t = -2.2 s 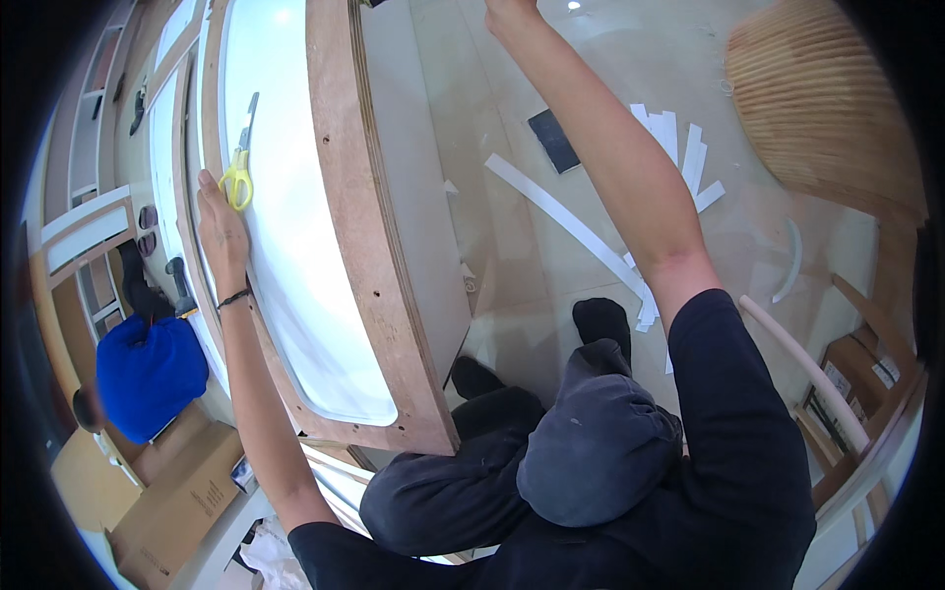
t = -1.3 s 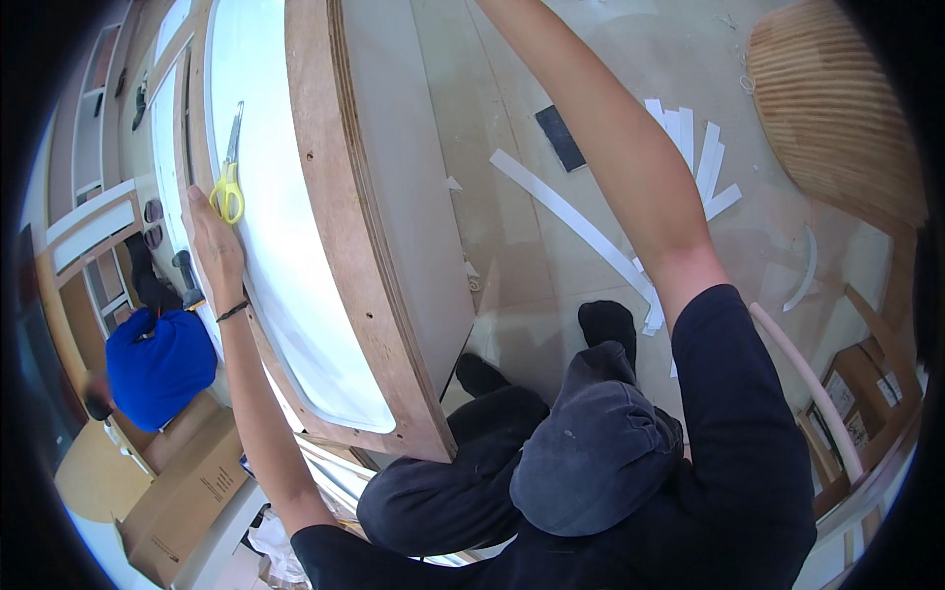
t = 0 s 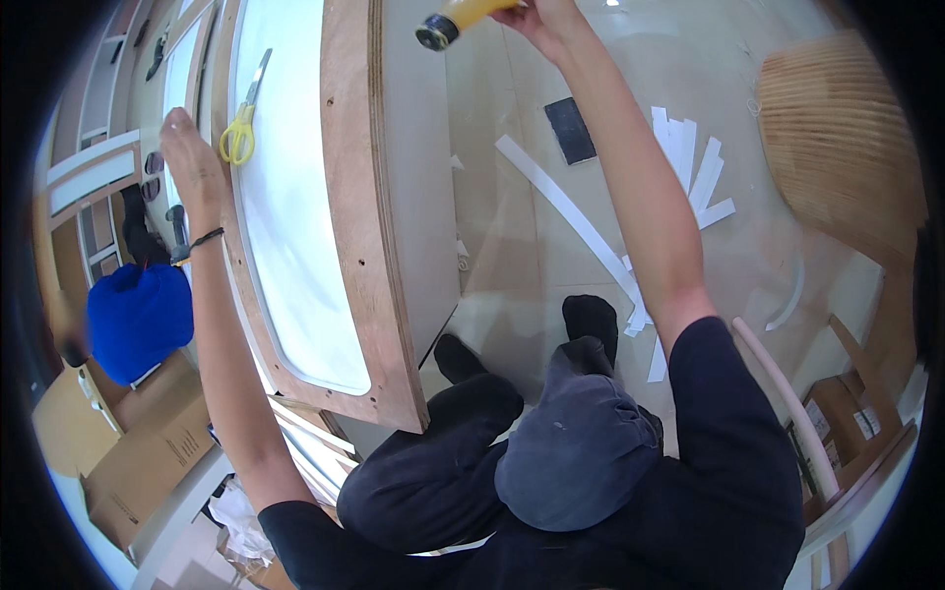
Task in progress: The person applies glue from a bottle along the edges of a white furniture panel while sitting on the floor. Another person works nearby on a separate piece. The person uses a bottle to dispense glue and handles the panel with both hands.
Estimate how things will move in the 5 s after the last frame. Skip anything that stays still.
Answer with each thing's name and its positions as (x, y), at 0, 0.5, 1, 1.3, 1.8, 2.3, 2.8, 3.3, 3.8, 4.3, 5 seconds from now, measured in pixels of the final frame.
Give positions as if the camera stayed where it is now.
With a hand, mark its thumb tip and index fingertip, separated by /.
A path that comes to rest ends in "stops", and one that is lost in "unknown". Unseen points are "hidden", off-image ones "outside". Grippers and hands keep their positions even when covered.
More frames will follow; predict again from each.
plastic bottle of yellow glue: (480, 9) outside (410, 19) (466, 57) outside (465, 81) (520, 104) (539, 171) (529, 146) (523, 99) (519, 83)
white furniture panel with plywood frame: (288, 133) (288, 133) (288, 133) (288, 133) (297, 132) (297, 136) (311, 146) (307, 142) (300, 135) stops
left hand: (178, 111)/(174, 113) (177, 127)/(166, 114) (175, 159)/(157, 142) (178, 181)/(162, 164) (190, 192)/(192, 181) (191, 190)/(188, 181) (202, 188)/(206, 176) (201, 183)/(227, 178) (204, 176)/(235, 178) (204, 178)/(213, 177) (202, 180)/(213, 181)
right hand: outside outside outside outside outside (474, 40)/(467, 38) (554, 83)/(546, 68) (555, 167)/(603, 132) (538, 145)/(593, 114) (536, 95)/(583, 74) (525, 56)/(585, 38)

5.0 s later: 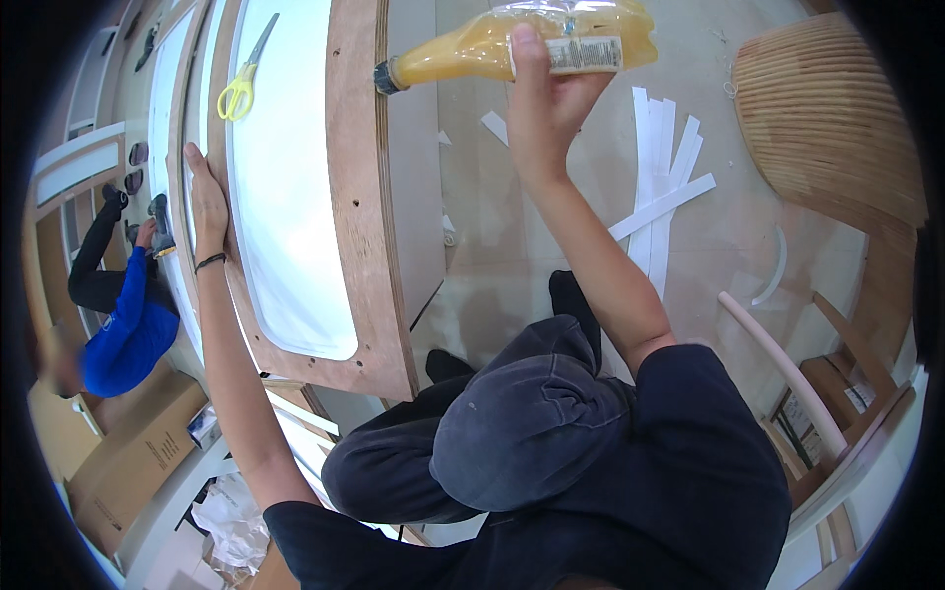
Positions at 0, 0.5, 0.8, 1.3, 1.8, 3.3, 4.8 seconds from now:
plastic bottle of yellow glue: (514, 44) (522, 90) (524, 42) (506, 58) (518, 154) (511, 137) (524, 276)
white furniture panel with plywood frame: (285, 111) (282, 112) (280, 110) (280, 118) (287, 127) (277, 129) (280, 130)
right hand: (521, 18)/(574, 8) (523, 88)/(566, 66) (551, 27)/(585, 23) (532, 42)/(557, 29) (544, 141)/(568, 113) (546, 131)/(557, 107) (527, 282)/(550, 230)

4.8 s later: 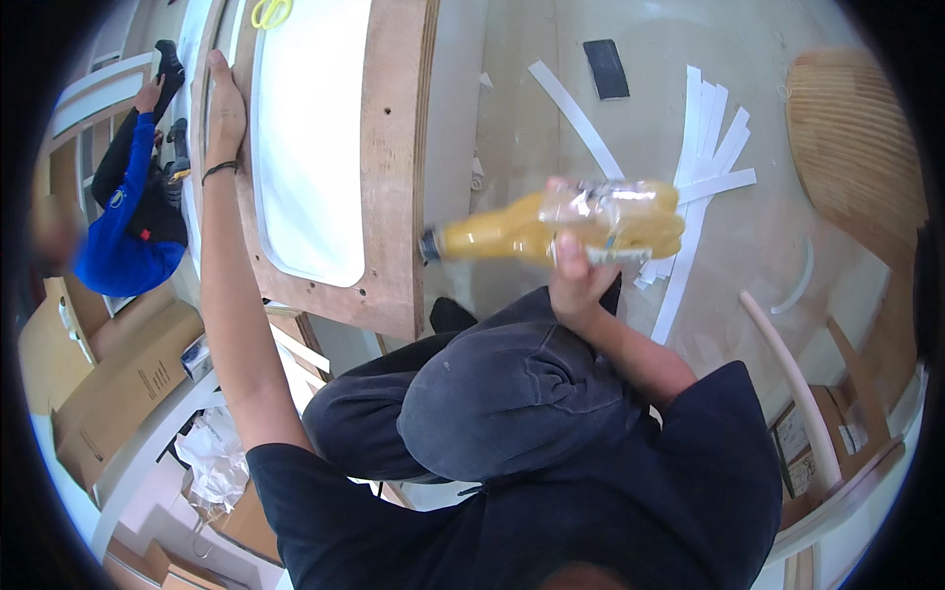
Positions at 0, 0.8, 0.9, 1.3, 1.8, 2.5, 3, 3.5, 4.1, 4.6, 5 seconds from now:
plastic bottle of yellow glue: (558, 224) (552, 43) (554, 22) outside outside outside (529, 81) outside outside outside outside
white furniture panel with plywood frame: (314, 52) (350, 12) (350, 11) (345, 4) (339, 6) (329, 20) (321, 39) (324, 13) (370, 17) (345, 10) (321, 4)
left hand: (216, 60)/(220, 69) (224, 127)/(244, 133) (224, 130)/(244, 132) (223, 121)/(251, 121) (227, 120)/(256, 118) (230, 117)/(257, 119) (227, 116)/(250, 119) (230, 91)/(259, 103) (267, 13)/(301, 38) (249, 28)/(282, 53) (237, 39)/(270, 60)
right hand: (561, 230)/(592, 181) outside outside unknown

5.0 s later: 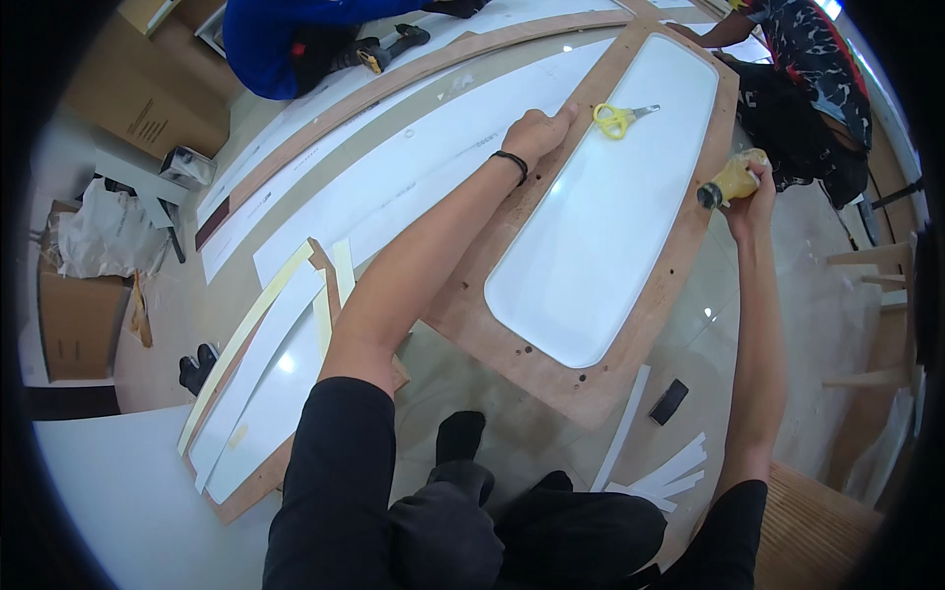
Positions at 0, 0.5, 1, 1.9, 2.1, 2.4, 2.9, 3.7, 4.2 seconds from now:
plastic bottle of yellow glue: (734, 178) (767, 234) (780, 248) (709, 289) (702, 294) (697, 290) (692, 340) (681, 306) (696, 312)
white furniture panel with plywood frame: (628, 174) (591, 151) (578, 130) (553, 117) (553, 119) (549, 122) (543, 119) (539, 135) (534, 144)
left hand: (578, 108)/(554, 142) (535, 97)/(511, 110) (517, 94)/(486, 106) (505, 86)/(483, 97) (508, 87)/(487, 97) (509, 88)/(488, 97) (503, 85)/(483, 90) (508, 86)/(487, 89) (510, 83)/(491, 88)
right hand: (752, 163)/(738, 158) (793, 226)/(770, 216) (838, 227)/(844, 225) (737, 295)/(722, 288) (727, 300)/(717, 293) (723, 297)/(720, 292) (721, 341)/(723, 333) (712, 315)/(691, 305) (725, 321)/(726, 314)

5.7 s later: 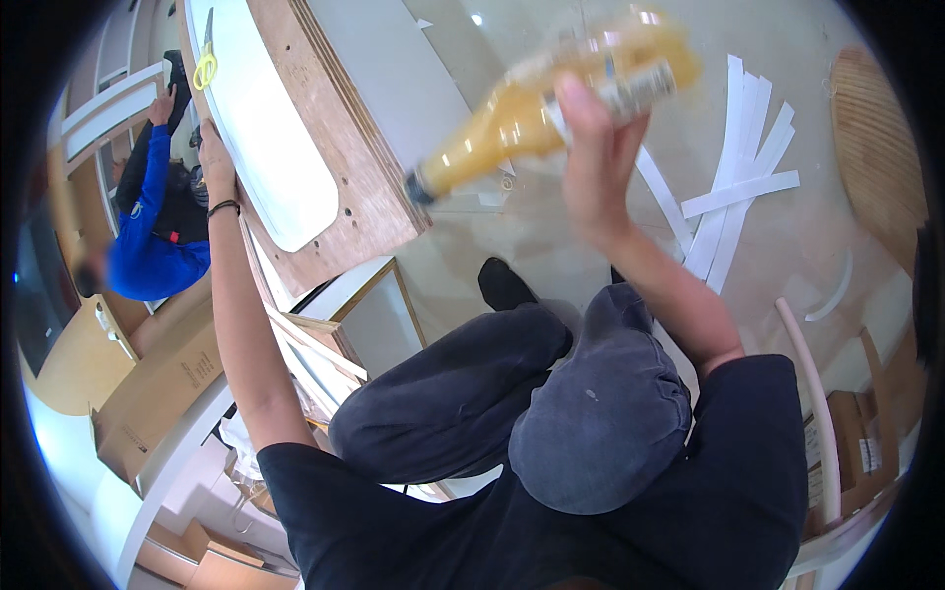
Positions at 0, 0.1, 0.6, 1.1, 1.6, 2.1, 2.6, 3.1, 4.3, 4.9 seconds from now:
plastic bottle of yellow glue: (554, 100) (516, 53) (501, 66) (544, 97) (439, 57) (465, 65) (560, 136) (541, 120) (586, 195) (571, 147)
white furniture panel with plywood frame: (244, 74) (243, 74) (259, 93) (260, 97) (245, 84) (243, 78) (241, 80) (307, 125) (269, 108) (240, 84)
left hand: (203, 121)/(220, 124) (201, 122)/(219, 122) (203, 115)/(222, 124) (205, 117)/(221, 122) (200, 117)/(217, 123) (201, 117)/(217, 124) (200, 119)/(218, 125) (222, 113)/(213, 110) (203, 115)/(213, 120) (198, 122)/(216, 125)
right hand: (549, 79)/(579, 38) (538, 30)/(558, 7) (533, 43)/(534, 23) (551, 79)/(573, 42) (506, 36)/(525, 6) (483, 36)/outside (561, 121)/(587, 78) (581, 85)/(560, 75) (582, 179)/(608, 124) (546, 144)/(574, 104)

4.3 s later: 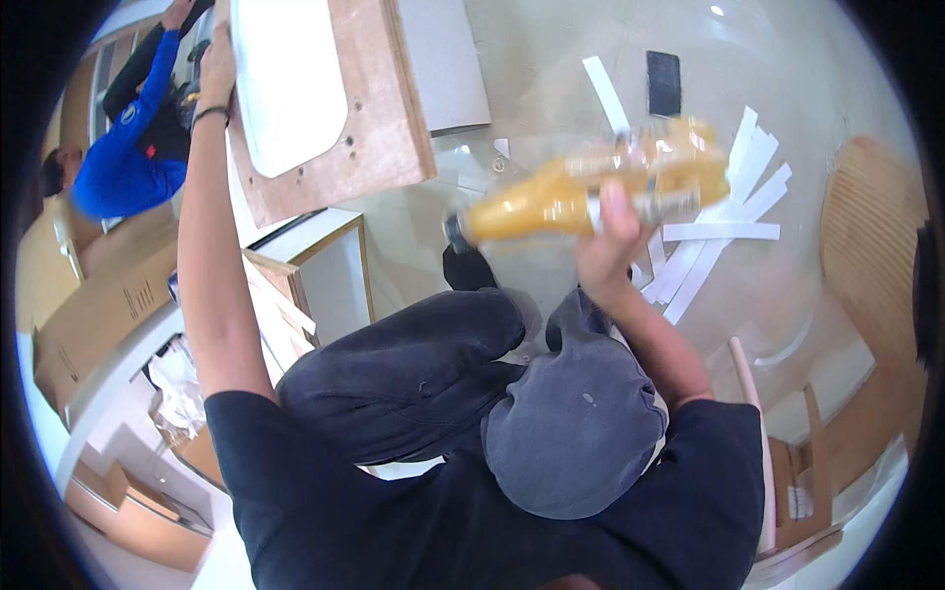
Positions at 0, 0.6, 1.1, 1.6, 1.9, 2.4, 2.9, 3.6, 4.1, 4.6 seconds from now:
plastic bottle of yellow glue: (594, 189) (602, 137) (482, 18) outside (598, 211) (576, 29) (655, 32) outside hidden outside
white furniture panel with plywood frame: (283, 32) (264, 2) (261, 5) (261, 6) (265, 6) (301, 1) outside (256, 9) (240, 34) (325, 4)
left hand: (218, 22)/(225, 31) (211, 28)/(225, 38) (209, 31)/(228, 40) (209, 30)/(231, 35) (210, 28)/(228, 40) (229, 20)/(236, 33) (270, 12)/(274, 18) (251, 160)/(291, 163) (300, 152)/(350, 131) (442, 132)/(505, 96)
right hand: (594, 173)/(632, 130) (582, 126)/(614, 100) outside outside (568, 200)/(611, 150) (606, 7)/outside (717, 5)/outside unknown

